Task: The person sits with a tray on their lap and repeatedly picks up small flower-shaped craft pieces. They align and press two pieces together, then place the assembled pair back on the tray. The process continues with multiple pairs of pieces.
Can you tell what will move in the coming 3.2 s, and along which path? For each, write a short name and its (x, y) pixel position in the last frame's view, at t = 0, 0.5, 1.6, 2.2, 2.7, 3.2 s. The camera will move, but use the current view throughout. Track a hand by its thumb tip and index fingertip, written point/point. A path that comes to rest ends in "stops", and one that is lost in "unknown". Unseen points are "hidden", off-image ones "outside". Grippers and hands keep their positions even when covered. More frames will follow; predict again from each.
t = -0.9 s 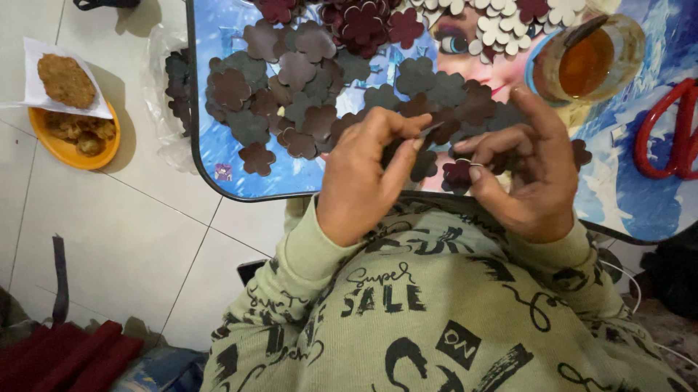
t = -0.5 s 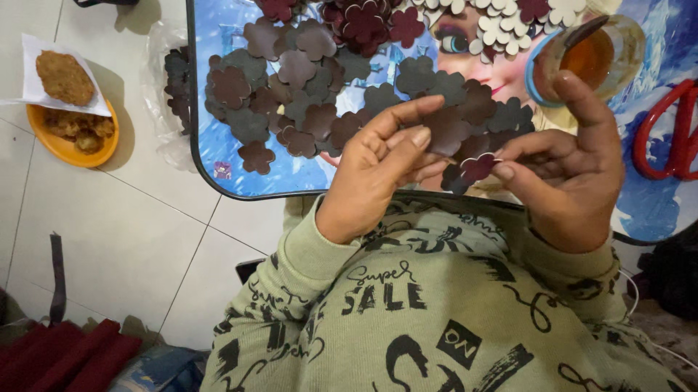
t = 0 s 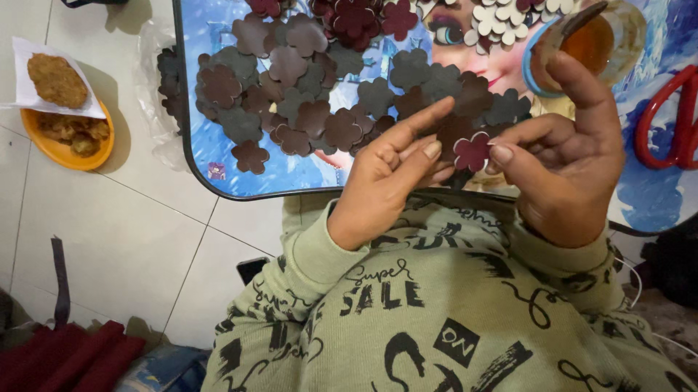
maroon flower-shaped piece: (472, 151) (463, 147) (450, 147) (451, 151) (450, 152) (455, 162)
left hand: (433, 147)/(446, 103) (435, 151)/(449, 107) (446, 164)/(428, 94) (443, 160)/(425, 95) (443, 162)/(422, 92) (443, 154)/(418, 88)
right hand: (505, 150)/(560, 66) (490, 139)/(545, 63) (478, 140)/(543, 64) (490, 138)/(547, 70) (473, 149)/(527, 71) (487, 149)/(530, 74)

